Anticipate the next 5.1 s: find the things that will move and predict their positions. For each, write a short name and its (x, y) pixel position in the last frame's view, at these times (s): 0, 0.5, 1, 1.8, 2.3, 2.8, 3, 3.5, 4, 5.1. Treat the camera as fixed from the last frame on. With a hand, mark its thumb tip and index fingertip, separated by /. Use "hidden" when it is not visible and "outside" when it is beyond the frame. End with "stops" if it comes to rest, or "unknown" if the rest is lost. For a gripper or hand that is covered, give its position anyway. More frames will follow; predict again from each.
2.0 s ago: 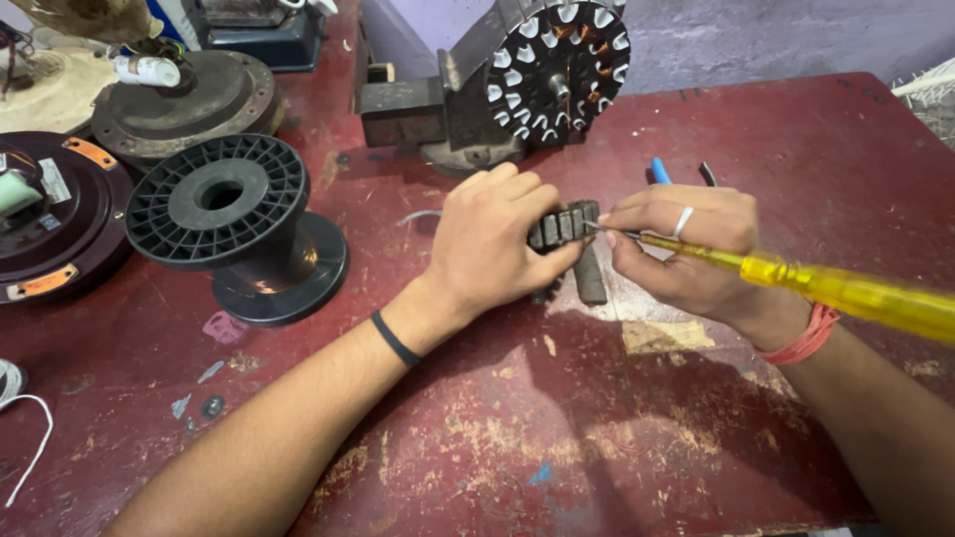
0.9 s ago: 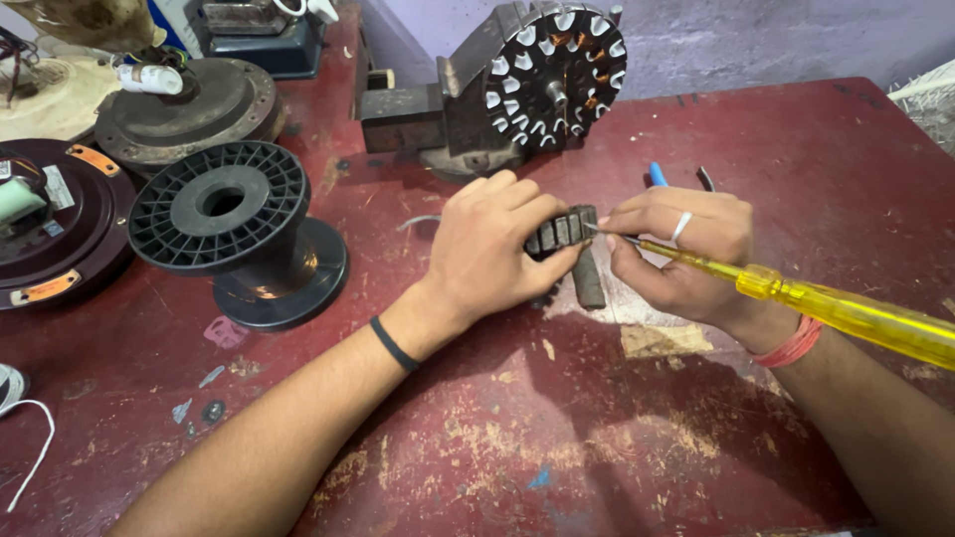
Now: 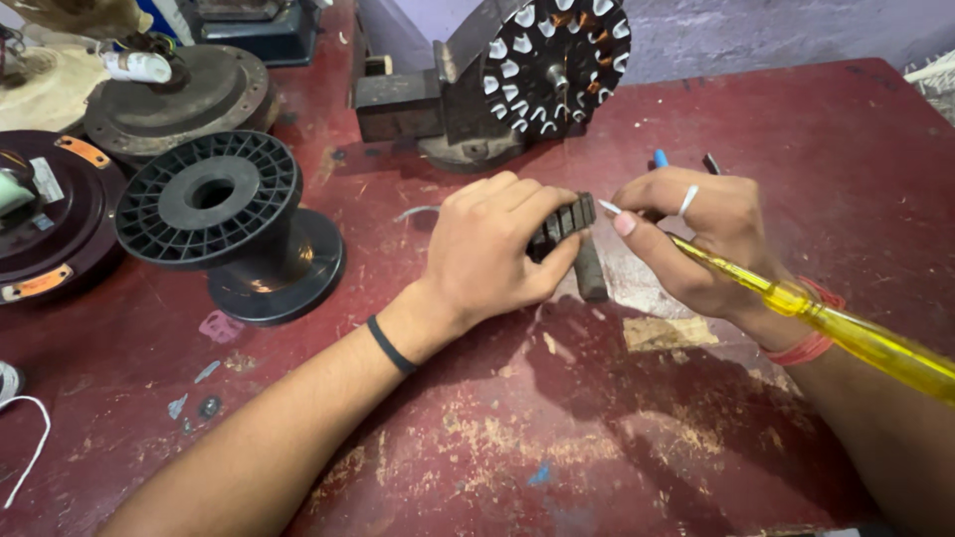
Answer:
yellow-handled screwdriver: (786, 298) (773, 273) (773, 284) (761, 295) (748, 314) (764, 302) (759, 302) (784, 291) (770, 283) (765, 294)
right hand: (622, 214)/(619, 207) (609, 217)/(604, 218) (609, 224)/(612, 213) (604, 226)/(607, 214) (606, 240)/(611, 239) (606, 234)/(616, 234) (609, 236)/(614, 232) (617, 230)/(623, 222) (603, 227)/(603, 222) (604, 222)/(615, 220)

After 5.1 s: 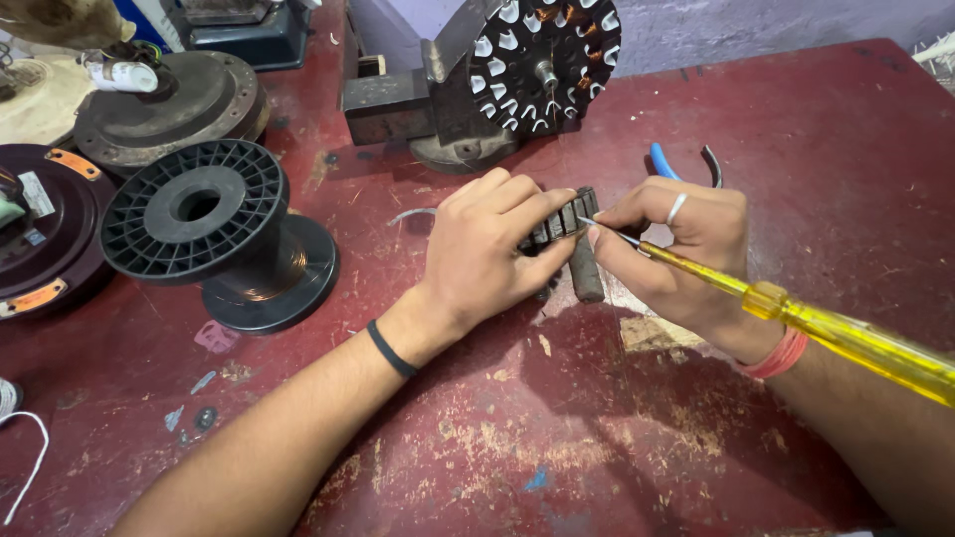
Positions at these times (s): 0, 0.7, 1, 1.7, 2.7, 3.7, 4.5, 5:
yellow-handled screwdriver: (766, 300) (739, 304) (743, 314) (759, 298) (751, 295) (748, 298) (746, 299) (785, 318)
left hand: (571, 238)/(573, 195) (575, 238)/(574, 196) (574, 242)/(573, 197) (573, 238)/(574, 197) (570, 239)/(571, 198) (572, 240)/(572, 197) (573, 242)/(574, 198) (569, 245)/(547, 207)

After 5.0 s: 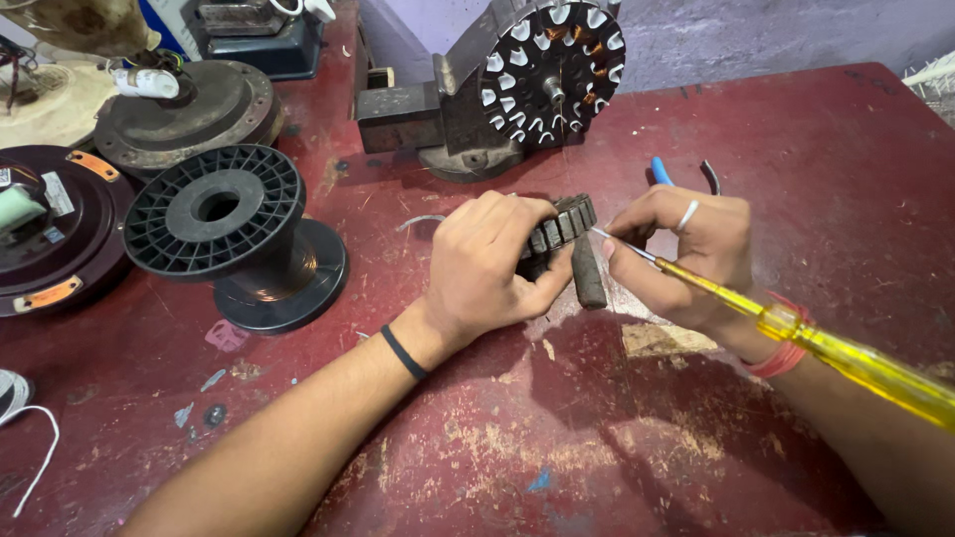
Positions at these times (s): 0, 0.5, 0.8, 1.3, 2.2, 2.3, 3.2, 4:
yellow-handled screwdriver: (779, 321) (758, 306) (738, 316) (731, 327) (725, 329) (738, 328) (756, 291) (787, 272)
right hand: (611, 239)/(618, 232) (600, 234)/(607, 226) (596, 226)/(605, 218) (593, 240)/(608, 239) (598, 233)/(605, 225) (601, 237)/(609, 233) (601, 236)/(597, 231) (606, 245)/(608, 243)

